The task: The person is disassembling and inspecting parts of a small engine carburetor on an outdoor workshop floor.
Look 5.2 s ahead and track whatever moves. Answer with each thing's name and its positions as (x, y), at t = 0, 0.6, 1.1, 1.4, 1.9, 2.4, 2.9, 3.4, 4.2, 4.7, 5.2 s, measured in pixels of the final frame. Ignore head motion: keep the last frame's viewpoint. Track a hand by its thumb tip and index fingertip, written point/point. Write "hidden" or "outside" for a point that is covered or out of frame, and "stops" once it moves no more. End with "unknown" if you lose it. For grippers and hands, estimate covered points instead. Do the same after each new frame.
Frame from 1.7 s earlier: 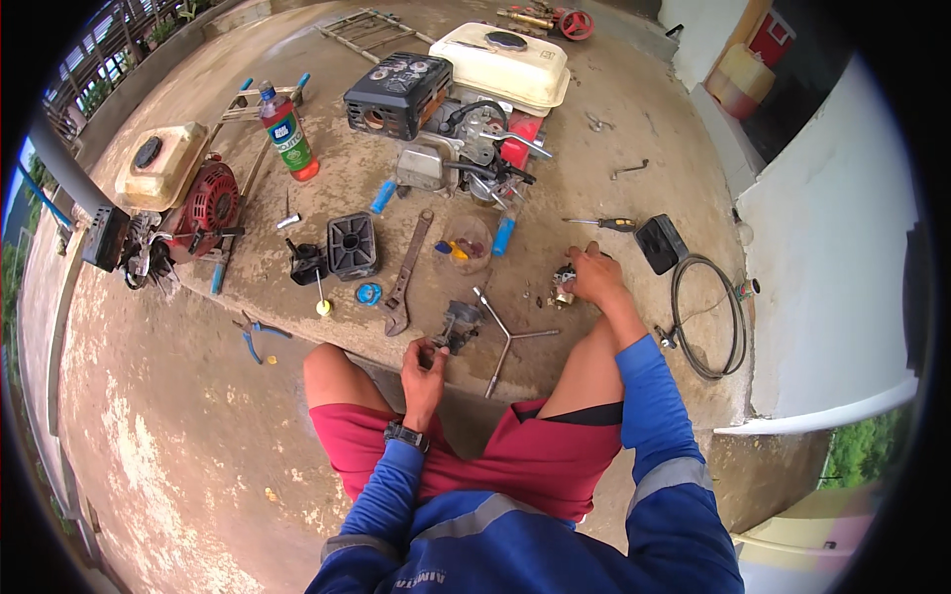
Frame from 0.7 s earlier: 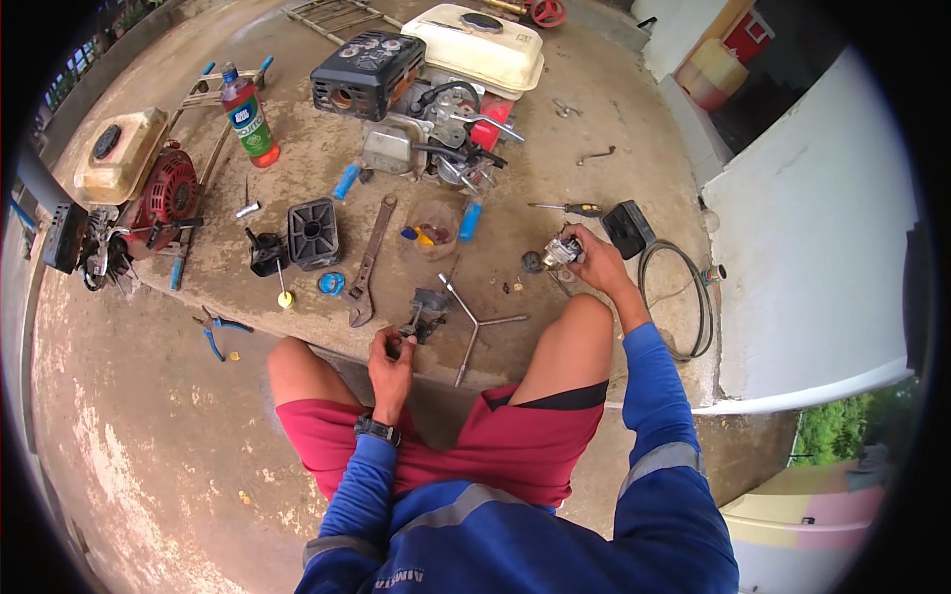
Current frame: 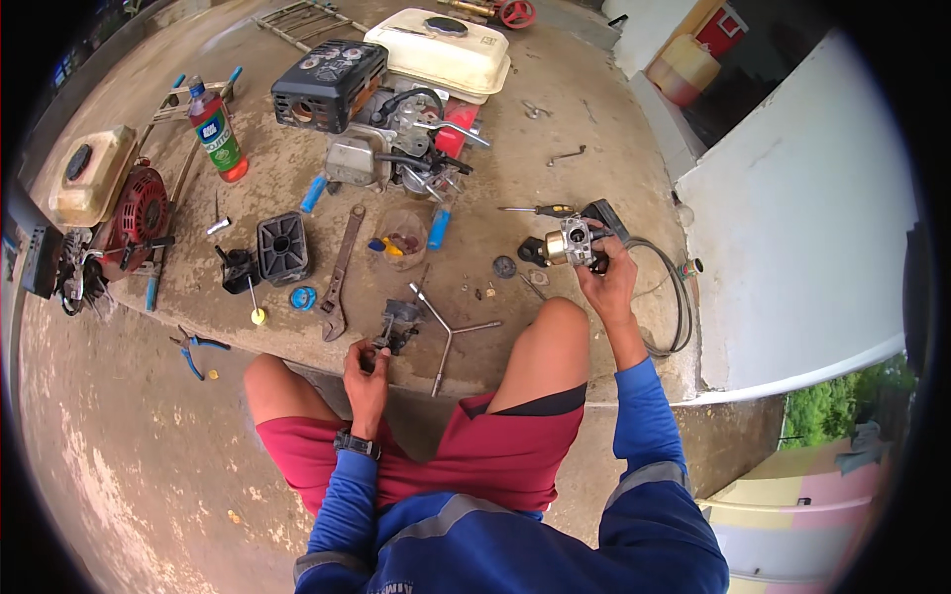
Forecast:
silver carburetor with brass bowl: (572, 242) (546, 262) (553, 260) (560, 268) (554, 272) (538, 281) stops
small black carburetor gasket: (370, 358) (383, 352) (386, 351) (386, 348) (377, 354) (382, 355) (126, 329) (113, 312) (113, 307) (115, 304) (112, 295)
left hand: (384, 349)/(370, 342) (396, 346)/(378, 338) (395, 343)/(377, 335) (396, 344)/(379, 335) (387, 352)/(366, 337) (367, 357)/(365, 345) (126, 337)/(124, 336) (107, 319)/(104, 319) (110, 312)/(106, 317) (111, 309)/(106, 312) (107, 298)/(107, 302)
right hand: (579, 255)/(595, 238) (561, 278)/(562, 249) (565, 266)/(557, 239) (565, 279)/(560, 250) (559, 253)/(564, 240) (395, 349)/(380, 329) (488, 332)/(482, 310) (477, 349)/(471, 330) (473, 357)/(464, 337) stops

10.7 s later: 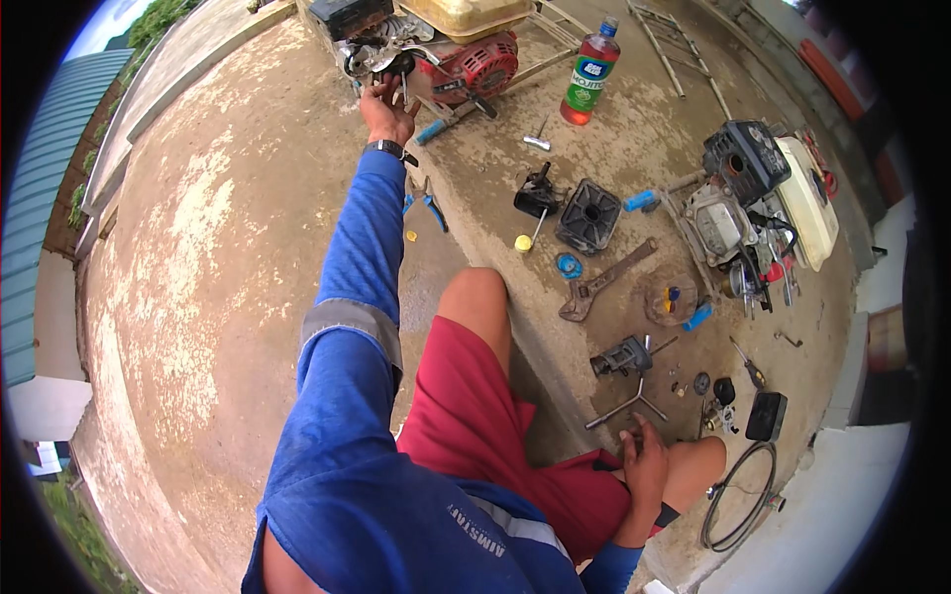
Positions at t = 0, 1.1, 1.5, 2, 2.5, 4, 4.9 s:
small black carburetor gasket: (392, 73) (387, 71) (386, 72) (386, 73) (387, 70) (401, 116) (385, 113)
left hand: (380, 83)/(387, 68) (375, 84)/(386, 67) (369, 87)/(381, 77) (382, 76)/(385, 76) (383, 64)/(384, 70) (392, 104)/(392, 107) (393, 108)/(377, 103)

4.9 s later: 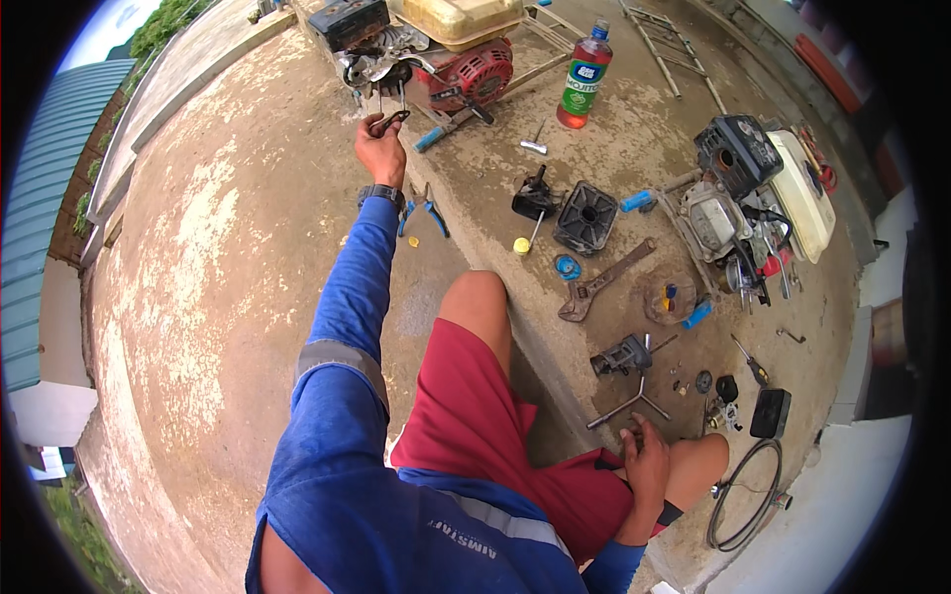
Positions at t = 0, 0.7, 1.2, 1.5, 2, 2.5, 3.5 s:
small black carburetor gasket: (391, 122) (394, 115) (396, 112) (392, 112) (392, 94) (401, 78) (398, 77)
left hand: (399, 117)/(383, 112) (391, 114)/(382, 114) (392, 110)/(382, 111) (390, 109)/(379, 111) (393, 90)/(381, 98) (392, 74)/(384, 82) (387, 90)/(393, 79)

